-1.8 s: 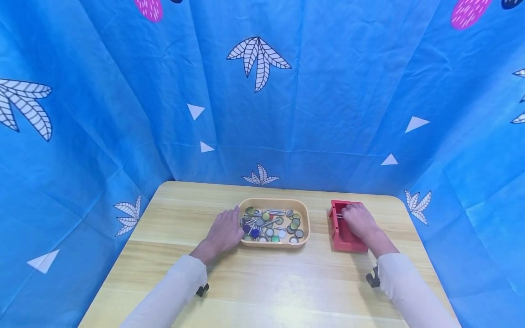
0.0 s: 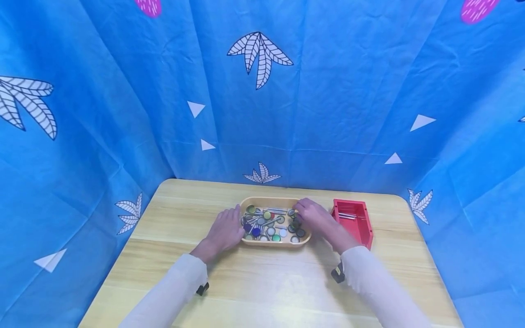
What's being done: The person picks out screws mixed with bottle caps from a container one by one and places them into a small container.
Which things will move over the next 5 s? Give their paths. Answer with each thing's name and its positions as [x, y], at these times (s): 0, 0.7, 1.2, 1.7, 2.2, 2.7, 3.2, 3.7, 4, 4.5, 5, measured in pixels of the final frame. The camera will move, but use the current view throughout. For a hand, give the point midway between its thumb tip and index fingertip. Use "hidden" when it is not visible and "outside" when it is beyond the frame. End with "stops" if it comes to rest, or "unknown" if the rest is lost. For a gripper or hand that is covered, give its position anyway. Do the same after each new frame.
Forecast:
long silver screw: hidden hidden hidden hidden hidden hidden hidden [284, 215] [294, 216] [306, 218] [321, 218]
right hand: [292, 212] [277, 217] [270, 222] [270, 223] [270, 225] [271, 223] [281, 223] [289, 221] [300, 219] [312, 223] [325, 222]

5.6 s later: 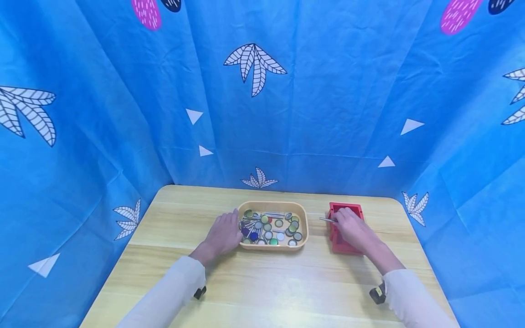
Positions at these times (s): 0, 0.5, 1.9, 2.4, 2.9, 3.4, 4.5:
long silver screw: [328, 220] [336, 220] [344, 219] [342, 219] [341, 219] [341, 220] hidden
right hand: [331, 224] [340, 224] [350, 224] [346, 223] [342, 224] [341, 228] [331, 202]

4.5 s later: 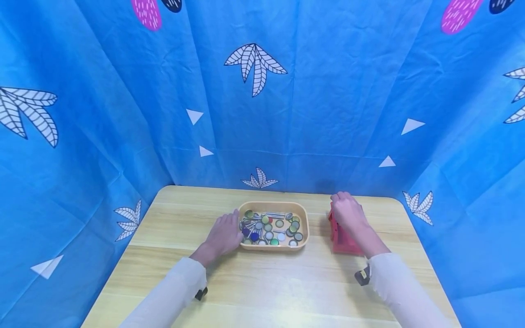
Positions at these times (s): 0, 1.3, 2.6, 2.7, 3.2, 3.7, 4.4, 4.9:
silver screw: hidden hidden hidden hidden hidden [287, 221] [301, 217] [322, 216]
right hand: [332, 202] [279, 228] [276, 232] [277, 232] [280, 227] [286, 224] [302, 221] [320, 218]

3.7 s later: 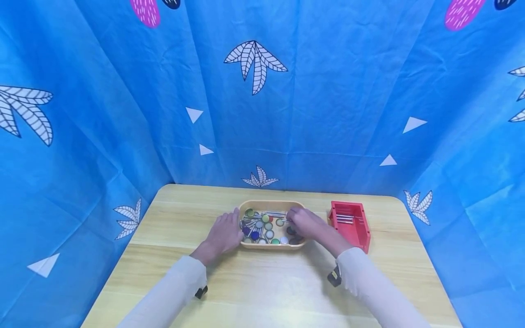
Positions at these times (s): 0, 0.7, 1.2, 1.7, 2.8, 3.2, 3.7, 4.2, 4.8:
silver screw: [287, 220] [301, 216] [323, 215] [339, 215] [343, 218] [342, 221] hidden hidden [346, 227]
right hand: [286, 223] [303, 220] [320, 217] [336, 216] [345, 219] [339, 214] [340, 215] [338, 210] [305, 208]

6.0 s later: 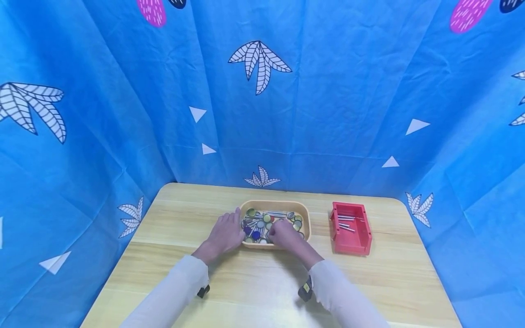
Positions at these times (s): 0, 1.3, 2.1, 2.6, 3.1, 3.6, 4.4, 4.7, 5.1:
short silver screw: hidden hidden [278, 228] [290, 226] [305, 222] [324, 220] [347, 222] [347, 224] [345, 226]
right hand: [266, 242] [268, 239] [276, 235] [290, 228] [305, 225] [323, 223] [348, 223] stops

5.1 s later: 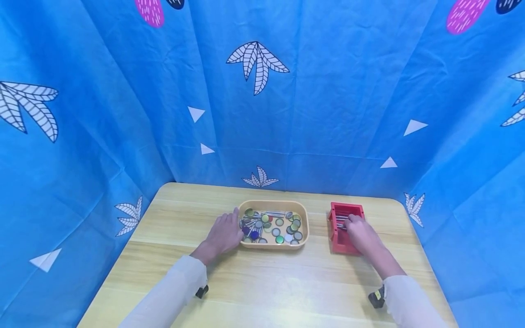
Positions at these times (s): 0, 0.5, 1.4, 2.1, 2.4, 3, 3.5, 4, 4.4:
right hand: [346, 227] [343, 232] [345, 222] [332, 216] [317, 207] [296, 208] [284, 212] [276, 216] [273, 217]

